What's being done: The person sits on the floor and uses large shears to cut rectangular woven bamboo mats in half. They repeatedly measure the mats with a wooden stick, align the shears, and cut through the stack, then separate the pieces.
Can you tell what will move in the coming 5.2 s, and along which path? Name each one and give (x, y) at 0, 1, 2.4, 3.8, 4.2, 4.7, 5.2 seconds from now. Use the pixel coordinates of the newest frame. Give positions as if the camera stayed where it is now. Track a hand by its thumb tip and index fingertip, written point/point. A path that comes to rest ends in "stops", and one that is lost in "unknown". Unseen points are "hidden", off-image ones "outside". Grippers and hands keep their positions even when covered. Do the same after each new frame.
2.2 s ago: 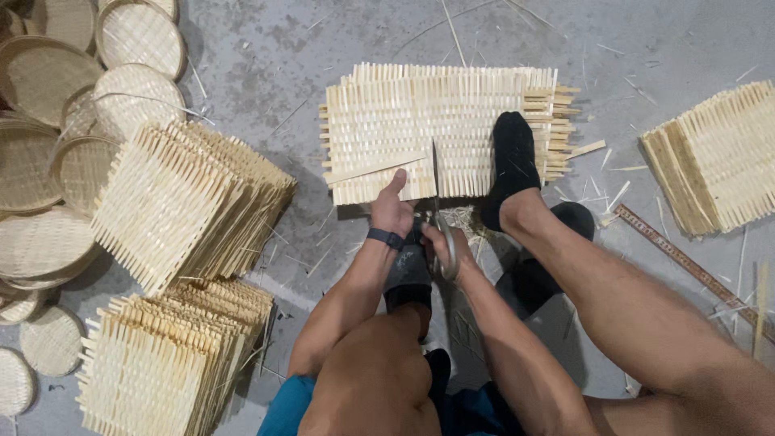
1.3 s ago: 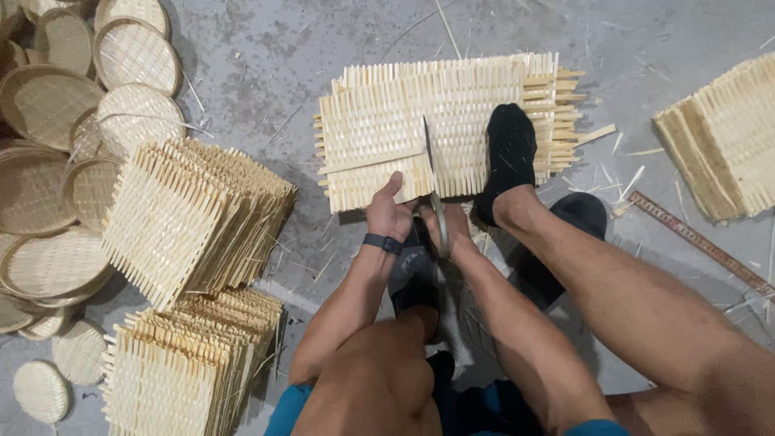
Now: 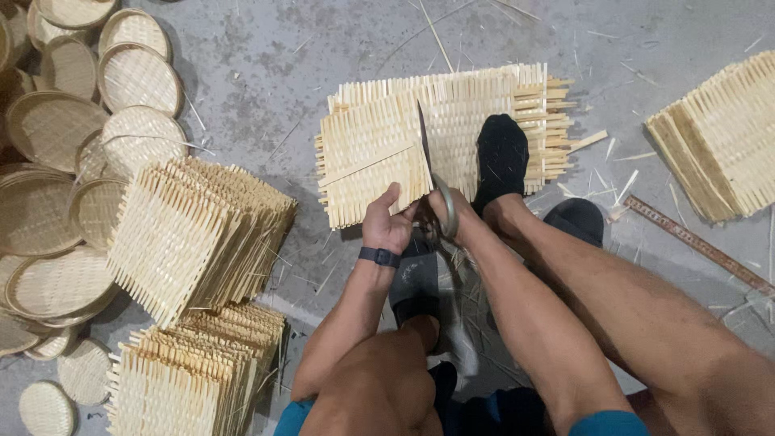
large metal shears: (436, 182) (434, 171) (457, 254) stops
flat bamboo measuring stick: (368, 166) (368, 166) (438, 210) (530, 195) (565, 209) (731, 171) outside
woven bamboo mat piece: (373, 157) (378, 159) (404, 222) (468, 124) (477, 134) outside outside
woven bamboo mat piece with ragged end: (478, 127) (478, 127) (478, 127) (478, 127) (567, 81) hidden hidden
left hand: (394, 186)/(394, 179) (395, 186)/(393, 178) (391, 281)/(388, 245) (428, 145)/(419, 139) (429, 177)/(427, 172) (449, 239)/(446, 220) (380, 228)/(378, 223)
right hand: (428, 194)/(421, 210) (426, 180)/(431, 192) (467, 223)/(482, 218) (491, 176)/(494, 187) (515, 214)/(517, 184) outside outside

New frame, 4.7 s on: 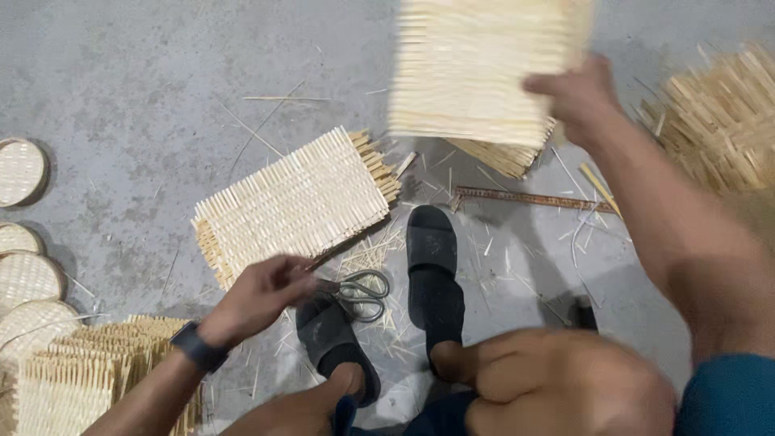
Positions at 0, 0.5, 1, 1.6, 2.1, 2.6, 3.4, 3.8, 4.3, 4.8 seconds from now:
flat bamboo measuring stick: (506, 161) (592, 106) (576, 103) (383, 241) (332, 272) (327, 234) (335, 242) (345, 241) (345, 241) (335, 259)
woven bamboo mat piece: (484, 67) (535, 96) (521, 103) (513, 115) stops
woven bamboo mat bundle: (294, 208) (294, 208) (294, 208) (294, 208) (284, 198) (283, 188) (327, 165) (306, 193) (304, 197) (321, 178)
left hand: (312, 282)/(314, 269) (280, 296)/(283, 293) (278, 290)/(279, 288) (242, 269)/(242, 269) (268, 255)/(250, 255) (267, 245)/(251, 242) (273, 254)/(265, 241) (266, 250)/(247, 249) (266, 248)/(246, 252) (265, 262)/(253, 252)
right hand: (524, 79)/(532, 62) (558, 119)/(563, 116) (545, 123)/(554, 123) (412, 254)/(409, 234) (365, 285)/(369, 265) (351, 231)/(358, 247) (387, 201)/(376, 191) (365, 219)/(369, 218) (360, 219)/(365, 219) (375, 219)/(372, 220)

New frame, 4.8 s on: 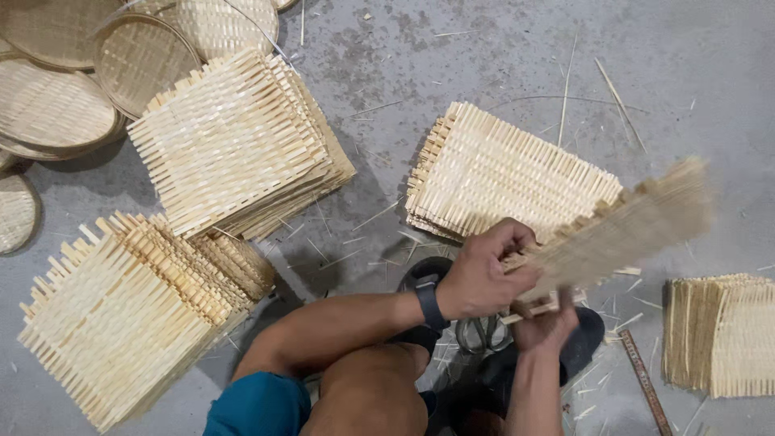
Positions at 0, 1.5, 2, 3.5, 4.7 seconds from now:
large metal shears: (481, 329) (481, 329) (481, 329) (486, 319) (479, 285)
flat bamboo measuring stick: (545, 308) (515, 277) (570, 251) (493, 187) (463, 186)
woven bamboo mat bundle: (605, 230) (537, 198) (543, 193) (555, 209) (549, 214)
left hand: (534, 273)/(528, 249) (446, 195)/(431, 173) (457, 199)/(455, 189) (447, 175)/(449, 168) (411, 188)/(423, 184)
right hand: (568, 286)/(554, 275) (532, 249)/(530, 250) (564, 270)/(556, 258) (481, 349)/(489, 332) (448, 283)/(447, 296)

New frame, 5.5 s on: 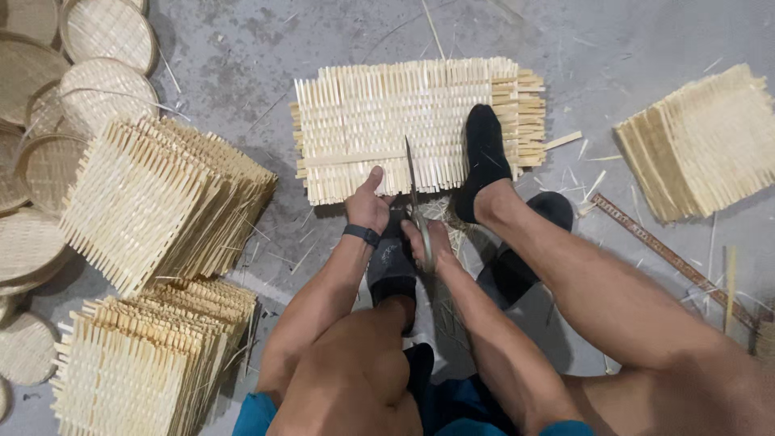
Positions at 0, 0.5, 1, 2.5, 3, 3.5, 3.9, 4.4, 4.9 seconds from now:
large metal shears: (417, 212) (415, 199) (423, 176) (413, 157) (418, 142) (421, 238) (425, 229) (431, 213) (431, 213)
flat bamboo measuring stick: (354, 157) (354, 157) (354, 157) (354, 157) (354, 157) (354, 157) (453, 215) (566, 186) (516, 166)
woven bamboo mat bundle: (394, 131) (402, 122) (367, 135) (362, 123) (361, 126) (359, 154) (419, 238) (498, 130) (465, 115)
left hand: (378, 171)/(377, 169) (379, 175)/(374, 170) (379, 174)/(376, 170) (379, 170)/(377, 164) (379, 168)/(374, 161) (353, 195)/(342, 172) (383, 246)/(378, 209) (402, 96)/(378, 76) (424, 144)/(401, 137)
right hand: (405, 223)/(412, 238) (403, 205)/(411, 224) (412, 194)/(412, 210) (408, 174)/(412, 183) (412, 157)/(407, 166) (431, 220)/(443, 209) (442, 197)/(452, 197) (499, 180)/(500, 176) (466, 164)/(466, 172)

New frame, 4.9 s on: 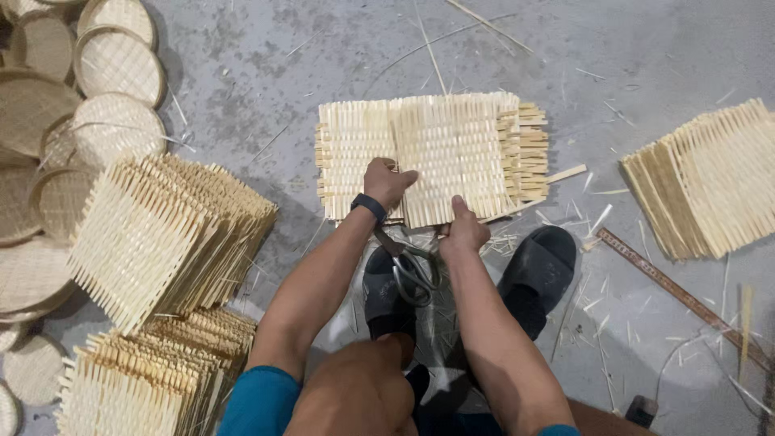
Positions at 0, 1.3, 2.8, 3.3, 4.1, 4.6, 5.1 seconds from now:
flat bamboo measuring stick: (503, 214) outside (454, 238) (513, 242) (472, 203) (470, 205) (436, 230)
woven bamboo mat bundle: (451, 160) (766, 160) (668, 190) stops
woven bamboo mat bundle: hidden (397, 157) (429, 152) (504, 150) (441, 151) stops
left hand: (413, 174)/(391, 166) (335, 229)/(337, 224) (338, 182)/(333, 186) (375, 218)/(370, 203) (351, 188)/(329, 181) (345, 189)/(331, 184) (344, 192)/(333, 186)
right hand: (456, 196)/(457, 203) (742, 200)/(745, 191) (475, 251)/(489, 251) (543, 211)/(534, 201) (476, 191)/(483, 193) (476, 190)/(482, 192) (483, 205)/(482, 221)

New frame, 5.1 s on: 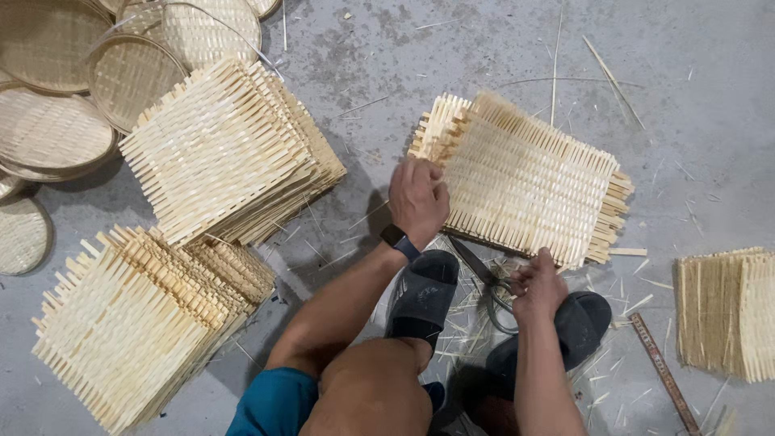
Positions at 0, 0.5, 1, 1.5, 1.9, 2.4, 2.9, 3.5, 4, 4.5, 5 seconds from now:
large metal shears: (490, 286) (490, 286) (490, 286) (490, 286) (490, 286) (490, 286) (490, 286) (490, 286) (500, 284) (499, 310) (481, 296)
flat bamboo measuring stick: (530, 263) (522, 298) (570, 302) (545, 254) (549, 248) (544, 267) (471, 229) (430, 198) (432, 189) (436, 188) (426, 189)
woven bamboo mat bundle: (527, 179) (553, 190) (558, 219) (520, 189) (518, 189) (521, 172) (489, 190) (496, 185) (488, 183) stops
left hand: (440, 184)/(435, 174) (477, 219)/(470, 191) (447, 213)/(437, 198) (427, 184)/(413, 171) (426, 182)/(407, 159) (443, 180)/(439, 160) (408, 190)/(404, 175) (410, 196)/(406, 176) (407, 183)/(403, 169) (397, 179)/(396, 166) (399, 181)/(401, 168)
right hand: (544, 250)/(534, 263) (554, 280)/(526, 267) (554, 267)/(561, 256) (519, 230)/(521, 230) (513, 230)/(514, 228) (544, 259)/(526, 267) (487, 242)/(488, 231) (450, 202)/(446, 192) (484, 308)/(504, 291) (498, 335)/(506, 321) (462, 291)/(441, 301)

